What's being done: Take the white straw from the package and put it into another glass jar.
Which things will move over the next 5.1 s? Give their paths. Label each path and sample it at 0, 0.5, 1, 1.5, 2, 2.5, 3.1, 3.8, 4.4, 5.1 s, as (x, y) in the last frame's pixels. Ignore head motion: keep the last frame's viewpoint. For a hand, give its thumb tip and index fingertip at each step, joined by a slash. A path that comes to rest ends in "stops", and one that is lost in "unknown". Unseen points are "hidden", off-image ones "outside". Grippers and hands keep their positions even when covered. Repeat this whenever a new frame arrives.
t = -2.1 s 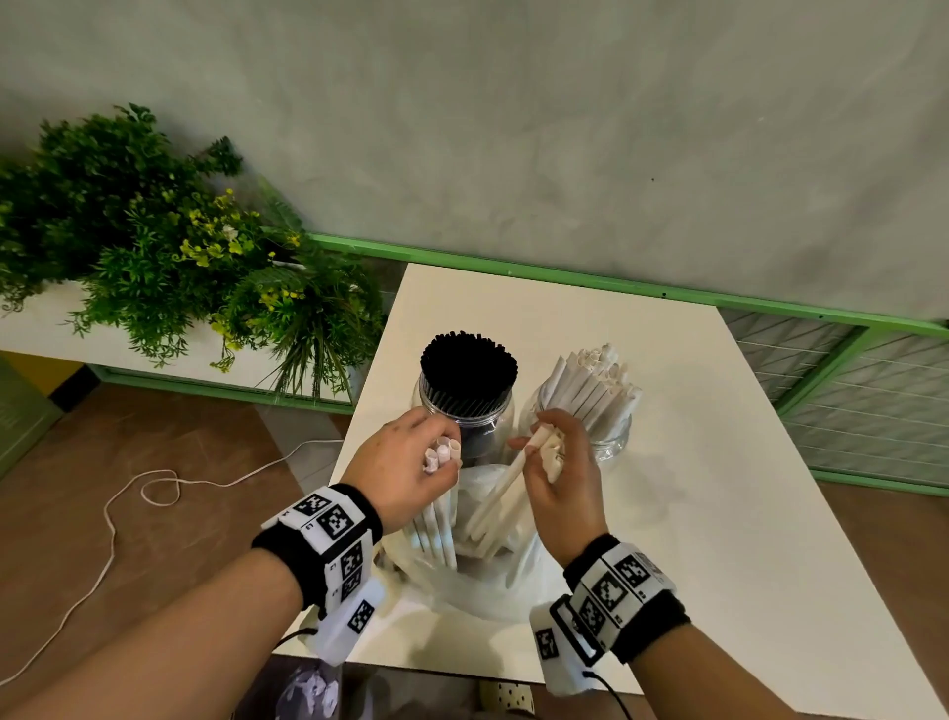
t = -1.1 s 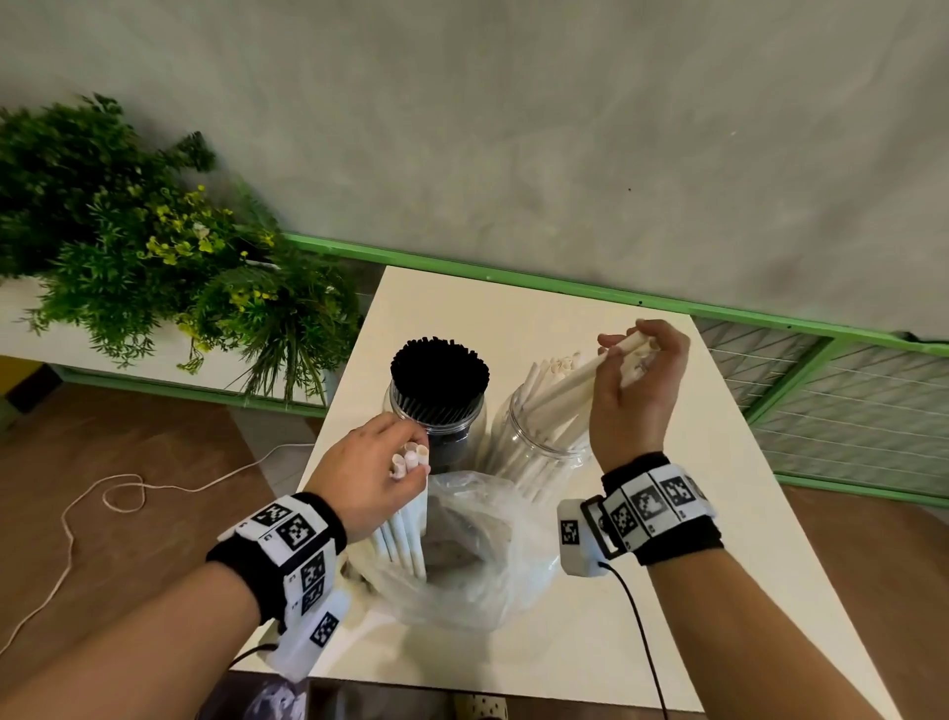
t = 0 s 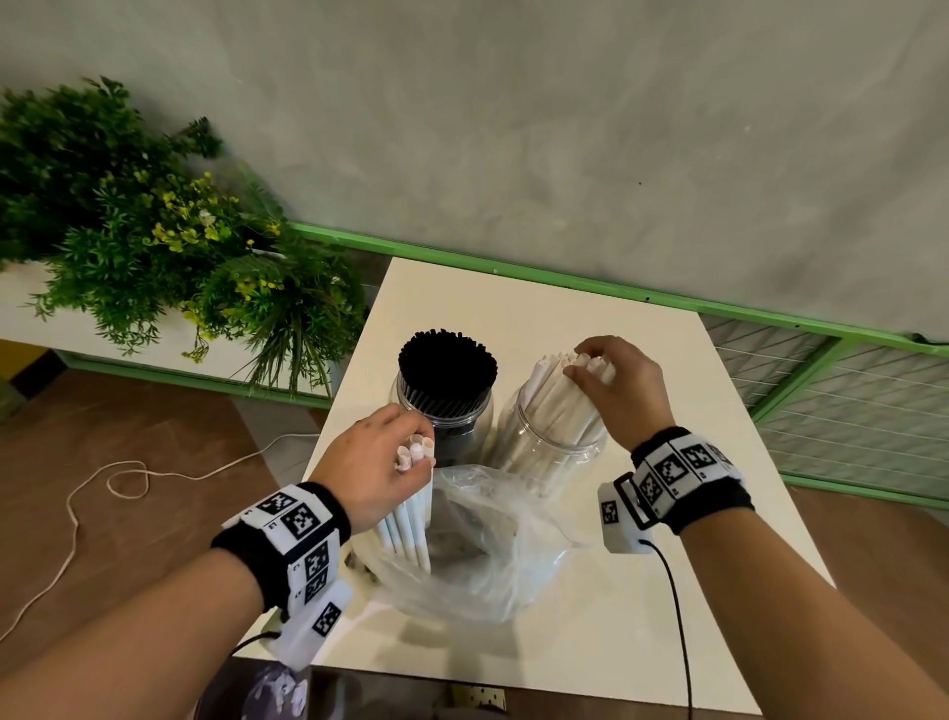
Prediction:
right hand: (573, 368)/(577, 353) (568, 392)/(575, 372) (599, 400)/(610, 384) (579, 384)/(583, 345) (568, 402)/(574, 367) (550, 374)/(575, 317) (540, 367)/(560, 345) (540, 360)/(544, 362) (536, 366)/(545, 367) (553, 342)/(555, 359)

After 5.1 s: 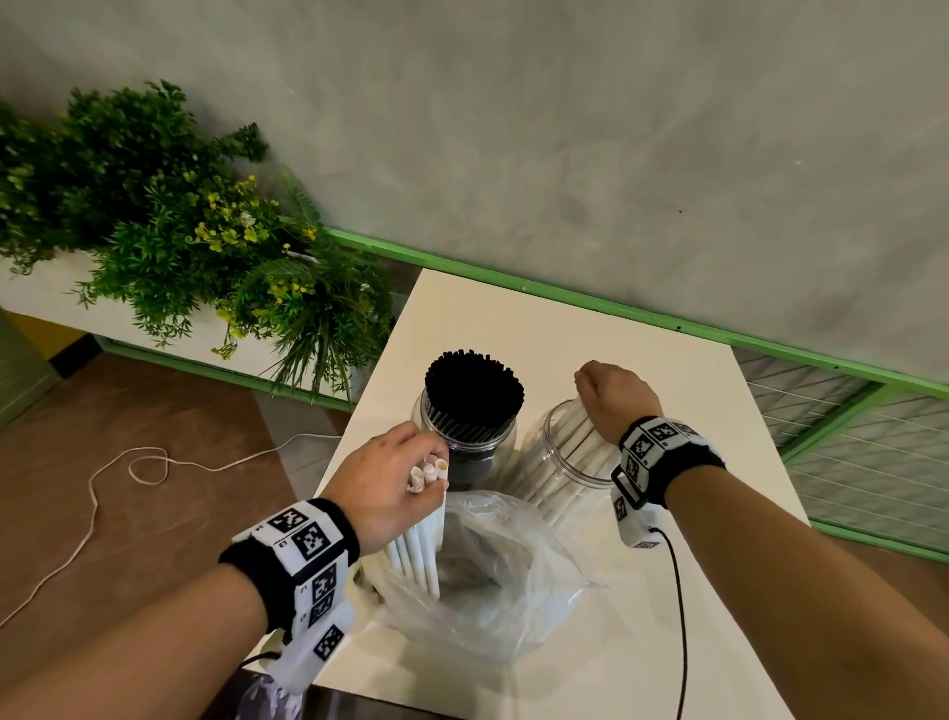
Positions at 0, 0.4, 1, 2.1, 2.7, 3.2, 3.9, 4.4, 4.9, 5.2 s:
bunch of white straws: (420, 533) (419, 532) (412, 523) (396, 549) (408, 552) (412, 544) stops
bunch of white straws: hidden hidden hidden (454, 523) (543, 451) (665, 404) (597, 428) (601, 440) (596, 453) hidden
left hand: (445, 482)/(447, 469) (445, 482)/(446, 465) (424, 520)/(432, 443) (420, 498)/(430, 484) (439, 499)/(444, 485) stops
right hand: (583, 372)/(583, 389) (573, 370)/(582, 381) (433, 550)/(447, 464) (447, 504)/(467, 445) (567, 394)/(590, 332) (712, 379)/(787, 340) (609, 386)/(625, 366) (618, 411)/(632, 380) (605, 448)/(613, 420) (609, 420)/(641, 428)

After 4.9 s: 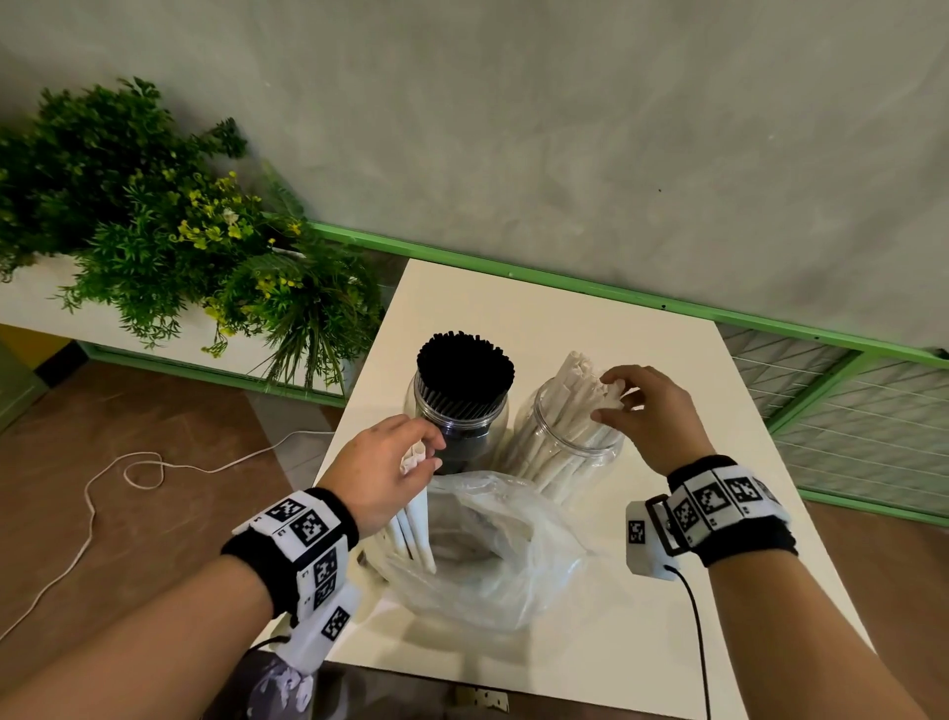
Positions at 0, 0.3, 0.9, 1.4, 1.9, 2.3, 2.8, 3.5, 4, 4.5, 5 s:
right hand: (594, 417)/(600, 390) (597, 391)/(628, 397) (575, 408)/(571, 385) (561, 398)/(560, 358) (573, 396)/(587, 344) (543, 387)/(558, 371) (571, 352)/(576, 329) (551, 384)/(558, 363) (557, 368)/(575, 330) (559, 395)/(584, 332) (557, 379)/(571, 339)

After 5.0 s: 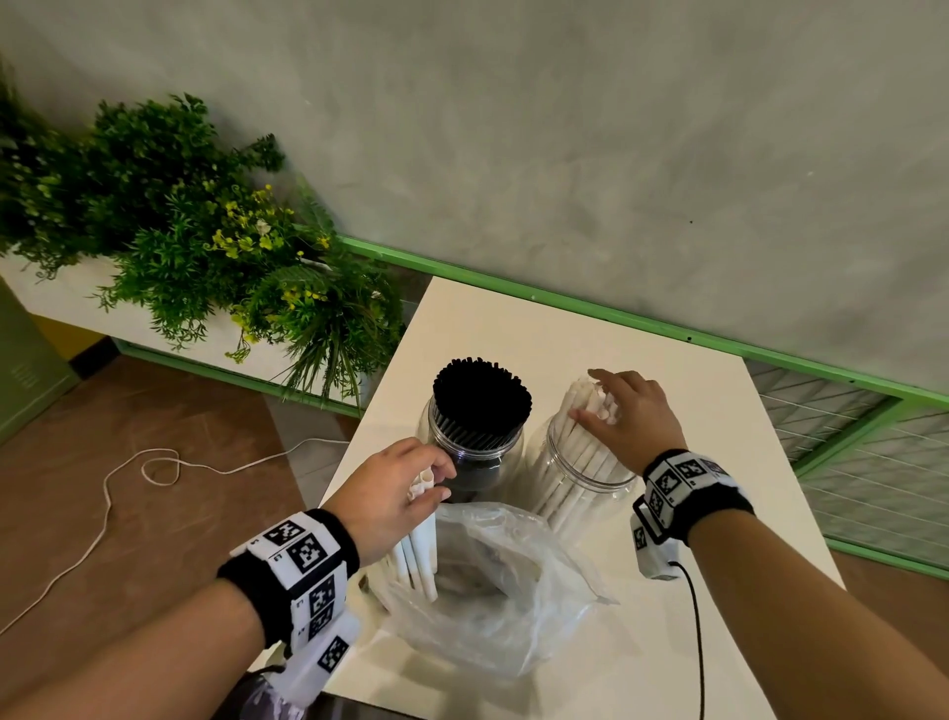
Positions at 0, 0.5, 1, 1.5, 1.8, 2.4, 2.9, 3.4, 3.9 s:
bunch of white straws: (417, 540) (417, 541) (416, 542) (416, 537) (406, 533) (365, 529) (382, 524) (405, 537) (410, 535)
bunch of white straws: hidden hidden hidden hidden hidden (410, 519) (432, 524) (505, 509) (665, 399)
left hand: (448, 490)/(454, 481) (448, 491)/(456, 480) (448, 490)/(456, 480) (451, 492)/(454, 453) (439, 502)/(437, 436) (397, 536)/(397, 493) (412, 540)/(423, 500) (426, 510)/(418, 494) (427, 504)/(417, 496)
right hand: (575, 414)/(591, 372) (576, 421)/(573, 402) (576, 411)/(570, 398) (574, 418)/(597, 362) (499, 519)/(511, 453) (383, 553)/(403, 489) (397, 550)/(405, 510) (480, 484)/(480, 481) (655, 361)/(666, 356)

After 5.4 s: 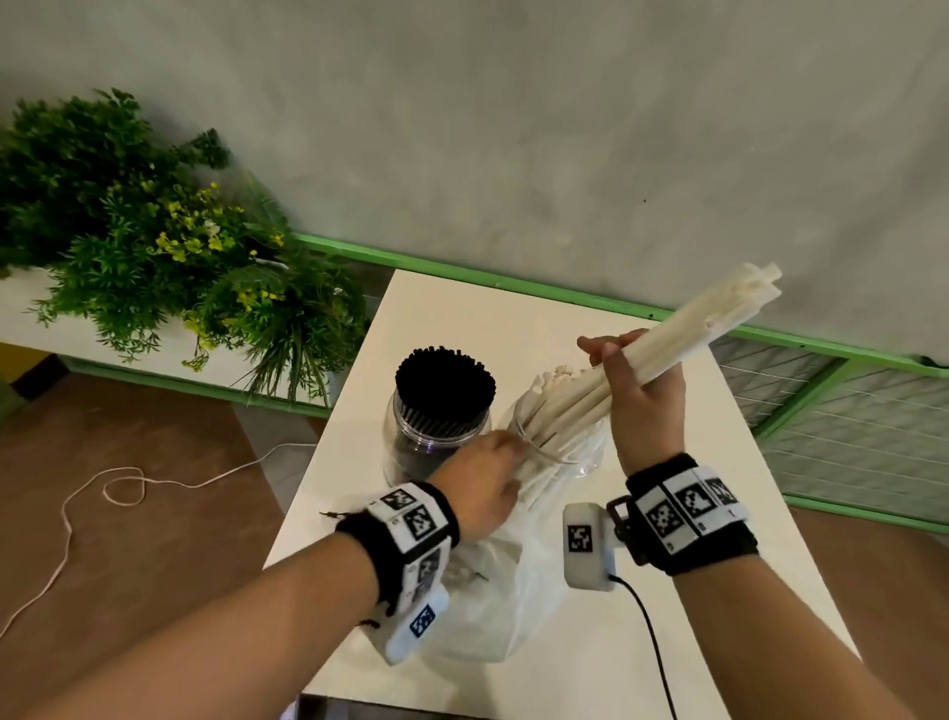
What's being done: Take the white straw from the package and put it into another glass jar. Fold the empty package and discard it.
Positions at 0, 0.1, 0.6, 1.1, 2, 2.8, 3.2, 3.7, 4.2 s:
clear plastic bag: (489, 586) (489, 586) (489, 586) (489, 586) (489, 586) (489, 586) (489, 586) (460, 577) (494, 542)
bunch of white straws: (649, 356) (636, 357) (585, 398) (583, 383) hidden hidden hidden hidden hidden
left hand: (513, 474)/(528, 444) (519, 477)/(535, 441) (571, 452)/(523, 387) (619, 433)/(553, 362) (551, 419)/(523, 362) (538, 408)/(535, 365) (521, 438)/(537, 405) (410, 540)/(380, 518) (408, 532)/(419, 497)
right hand: (607, 345)/(606, 351) (598, 349)/(603, 350) (573, 448)/(623, 384) (564, 455)/(570, 400) (550, 435)/(595, 361) (583, 419)/(587, 369) (546, 424)/(544, 365) (555, 568)/(568, 550) (629, 547)/(592, 548)

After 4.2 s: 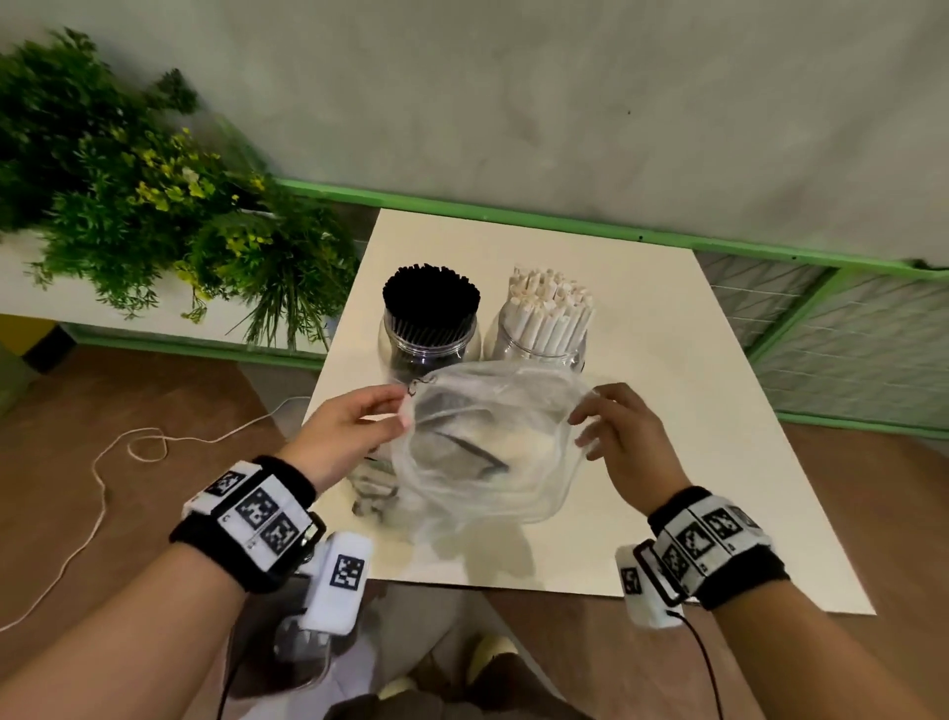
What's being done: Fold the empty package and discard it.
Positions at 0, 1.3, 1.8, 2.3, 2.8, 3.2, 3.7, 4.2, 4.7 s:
clear plastic bag: (489, 442) (668, 424) (694, 364) (650, 300) (594, 306) (592, 344) (549, 346) (554, 368) (571, 328)
left hand: (404, 423)/(413, 393) (541, 333)/(560, 359) (502, 259)/(498, 287) (513, 302)/(533, 300) (426, 279)/(442, 296) (461, 370)/(479, 372) (418, 363)/(426, 385) (430, 401)/(394, 346) (442, 355)/(420, 362)
right hand: (609, 427)/(573, 425) (691, 282)/(701, 293) (873, 228)/(857, 250) (692, 354)/(675, 352) (686, 356)/(679, 371) (679, 367)/(669, 341) (647, 445)/(653, 384) (645, 373)/(653, 303) (665, 348)/(670, 334)

